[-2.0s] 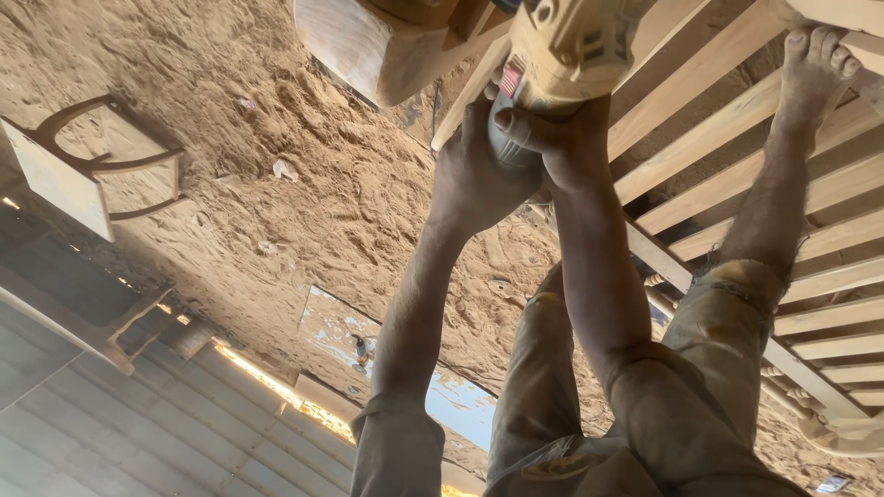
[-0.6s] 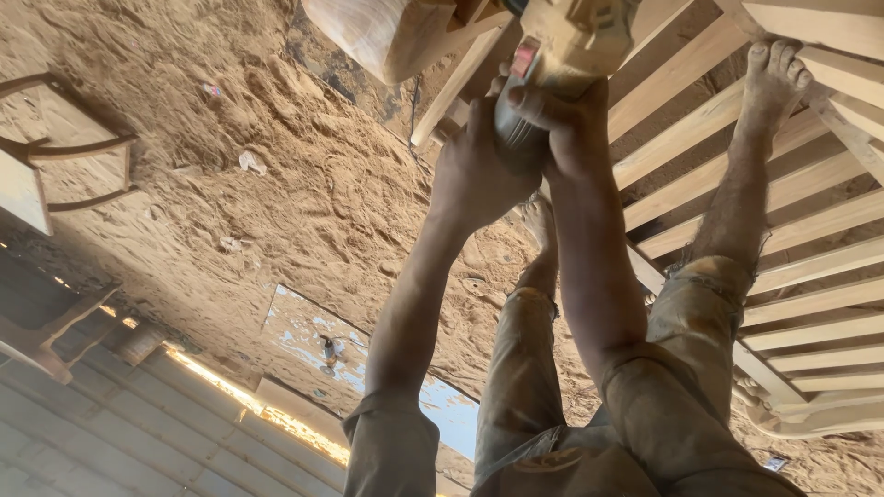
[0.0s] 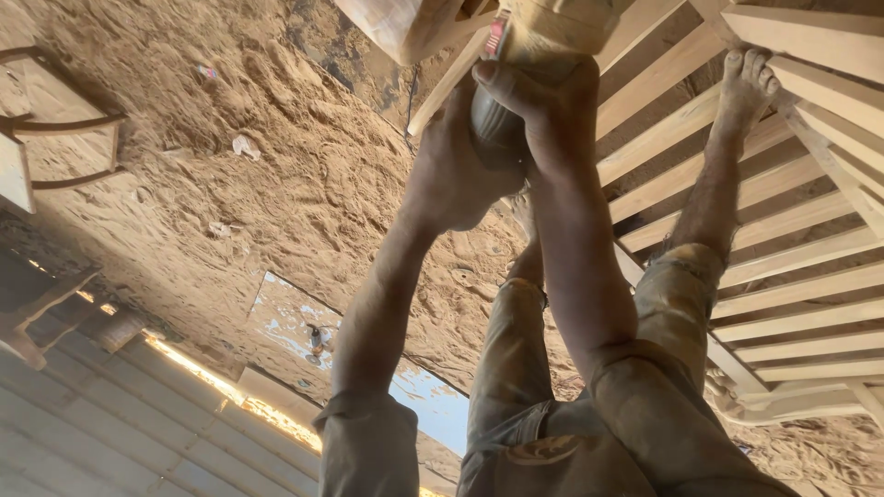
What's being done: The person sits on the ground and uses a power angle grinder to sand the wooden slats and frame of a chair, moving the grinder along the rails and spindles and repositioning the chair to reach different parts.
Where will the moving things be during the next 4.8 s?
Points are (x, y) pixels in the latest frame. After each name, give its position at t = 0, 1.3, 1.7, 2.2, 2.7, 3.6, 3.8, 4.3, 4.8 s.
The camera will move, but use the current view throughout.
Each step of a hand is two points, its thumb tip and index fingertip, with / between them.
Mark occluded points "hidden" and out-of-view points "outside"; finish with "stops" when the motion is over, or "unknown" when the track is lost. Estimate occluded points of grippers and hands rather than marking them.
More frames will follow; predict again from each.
yellow and grey angle grinder with blue disc: (528, 41) (542, 37) (543, 44) (526, 65) (542, 94) (548, 44) (537, 48) (543, 37) (525, 51)
left hand: (514, 152)/(481, 73) (523, 146)/(479, 58) (528, 144)/(478, 93) (524, 149)/(483, 111) (538, 157)/(497, 137) (537, 110)/(493, 74) (535, 105)/(490, 75) (532, 120)/(490, 60) (511, 117)/(475, 77)
right hand: (484, 72)/(489, 61) (509, 72)/(507, 47) (512, 74)/(510, 43) (490, 100)/(491, 56) (509, 124)/(512, 79) (520, 83)/(514, 40) (512, 76)/(506, 34) (519, 68)/(519, 24) (500, 83)/(491, 47)

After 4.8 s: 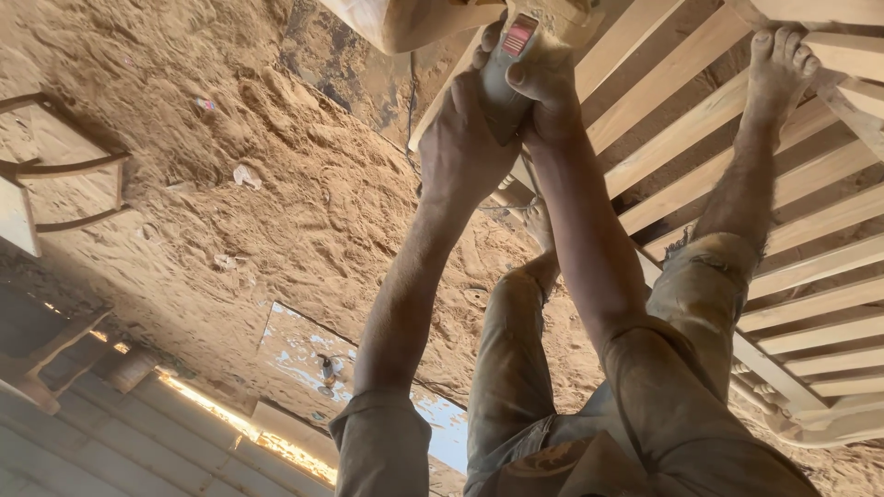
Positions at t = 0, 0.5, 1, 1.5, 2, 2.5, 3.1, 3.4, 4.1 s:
yellow and grey angle grinder with blue disc: (532, 36) (536, 30) (527, 60) (540, 43) (534, 68) (580, 145) (589, 216) (592, 208) (663, 168)
left hand: (519, 116)/(476, 73) (525, 113)/(476, 69) (533, 127)/(475, 101) (546, 110)/(486, 84) (548, 142)/(481, 110) (578, 200)/(531, 181) (595, 261)/(559, 244) (603, 257)/(568, 243) (670, 229)/(632, 219)
right hand: (505, 70)/(492, 32) (514, 60)/(508, 17) (507, 95)/(493, 40) (520, 84)/(501, 35) (525, 122)/(508, 67) (549, 170)/(539, 119) (556, 226)/(561, 211) (560, 219)/(571, 206) (633, 162)/(650, 148)

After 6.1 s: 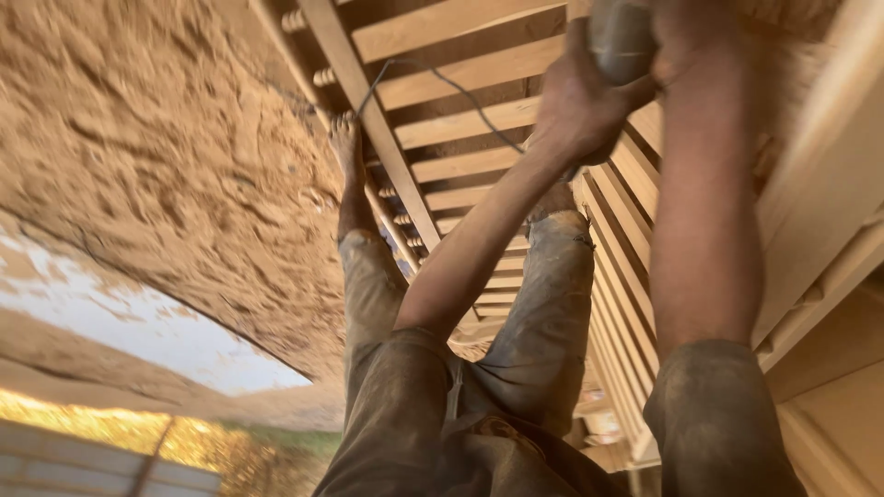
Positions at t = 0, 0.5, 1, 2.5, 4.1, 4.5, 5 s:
yellow and grey angle grinder with blue disc: (623, 28) outside (545, 13) (534, 65) (568, 71) (488, 179) (421, 223)
left hand: (660, 84)/(588, 22) (627, 50)/outside (585, 74)/(524, 33) (574, 118)/(517, 79) (588, 134)/(540, 81) (487, 249)/(459, 209) (394, 267)/(372, 220)

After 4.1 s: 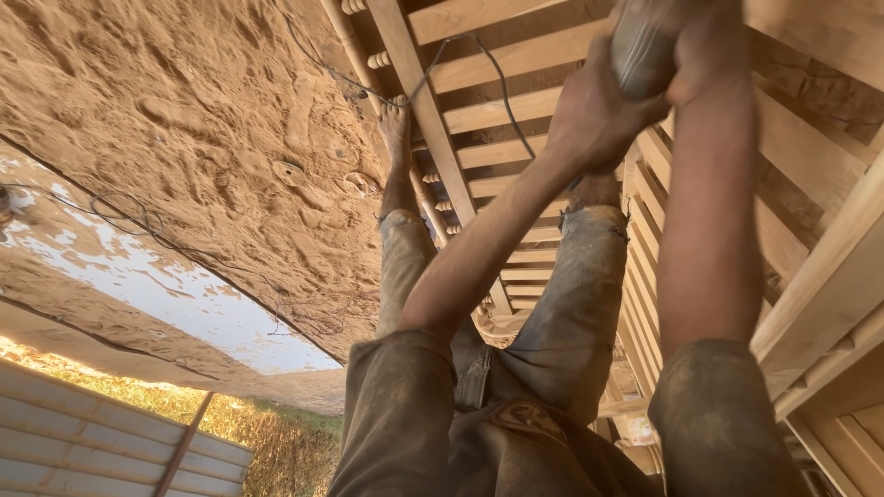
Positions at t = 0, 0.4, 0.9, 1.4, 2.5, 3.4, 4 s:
yellow and grey angle grinder with blue disc: (645, 41) (550, 157) (482, 197) (465, 158) outside outside outside
left hand: (664, 108)/(612, 54) (542, 230)/(514, 189) (449, 244)/(429, 196) (415, 203)/(400, 162) (385, 48)/outside (357, 38)/outside (343, 50)/outside

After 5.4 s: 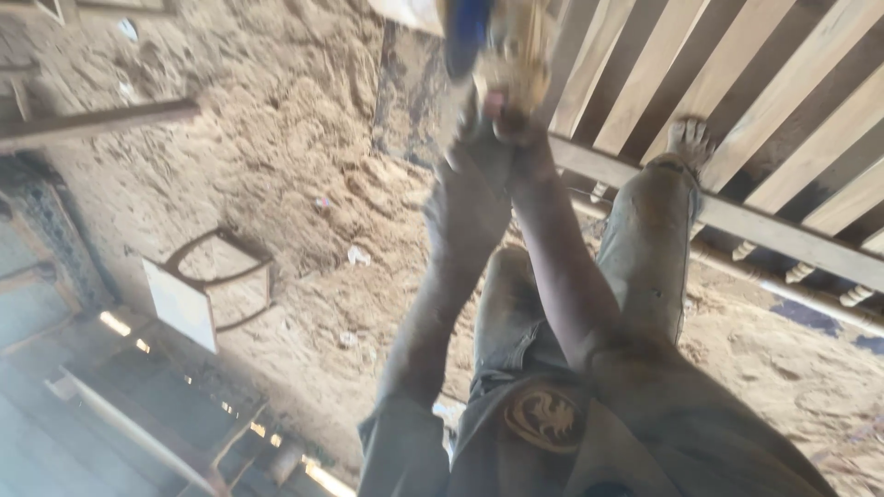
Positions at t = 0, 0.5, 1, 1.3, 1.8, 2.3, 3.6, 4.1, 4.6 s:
yellow and grey angle grinder with blue disc: (500, 91) (504, 91) (543, 146) (552, 154) (551, 99) (536, 79) (555, 79) (548, 87) (528, 90)
left hand: (504, 184)/(454, 151) (508, 182)/(476, 142) (532, 213)/(502, 181) (548, 212)/(518, 185) (544, 159)/(510, 144) (542, 139)/(507, 128) (552, 136)/(529, 123) (551, 135)/(522, 129) (541, 135)/(508, 132)
right hand: (495, 116)/(478, 89) (501, 117)/(473, 77) (535, 164)/(513, 134) (552, 162)/(533, 142) (540, 132)/(531, 88) (532, 104)/(513, 77) (549, 95)/(535, 75) (543, 107)/(526, 83) (530, 119)/(509, 90)

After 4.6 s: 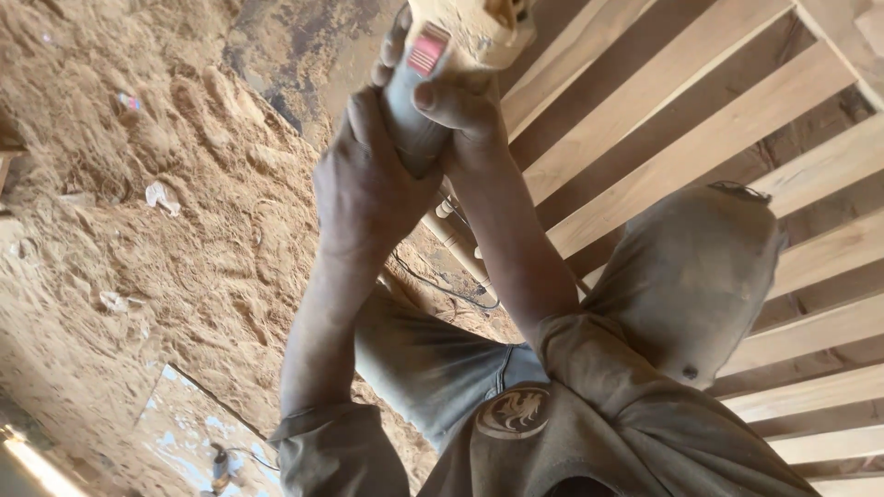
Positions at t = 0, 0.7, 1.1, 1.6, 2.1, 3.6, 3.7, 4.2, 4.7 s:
yellow and grey angle grinder with blue disc: (442, 55) (444, 100) (486, 106) (481, 101) (488, 104) (488, 137) (505, 115) (481, 123) (468, 132)
left hand: (438, 143)/(388, 111) (452, 161)/(403, 131) (457, 166)/(440, 132) (461, 161)/(437, 133) (469, 163)/(443, 125) (471, 189)/(448, 153) (488, 168)/(464, 124) (465, 177)/(440, 137) (453, 182)/(425, 147)
right hand: (425, 102)/(412, 36) (431, 130)/(425, 74) (480, 110)/(467, 84) (477, 108)/(463, 79) (489, 101)/(470, 73) (490, 128)/(468, 108) (511, 101)/(489, 80) (489, 109)/(465, 87) (472, 127)/(453, 99)

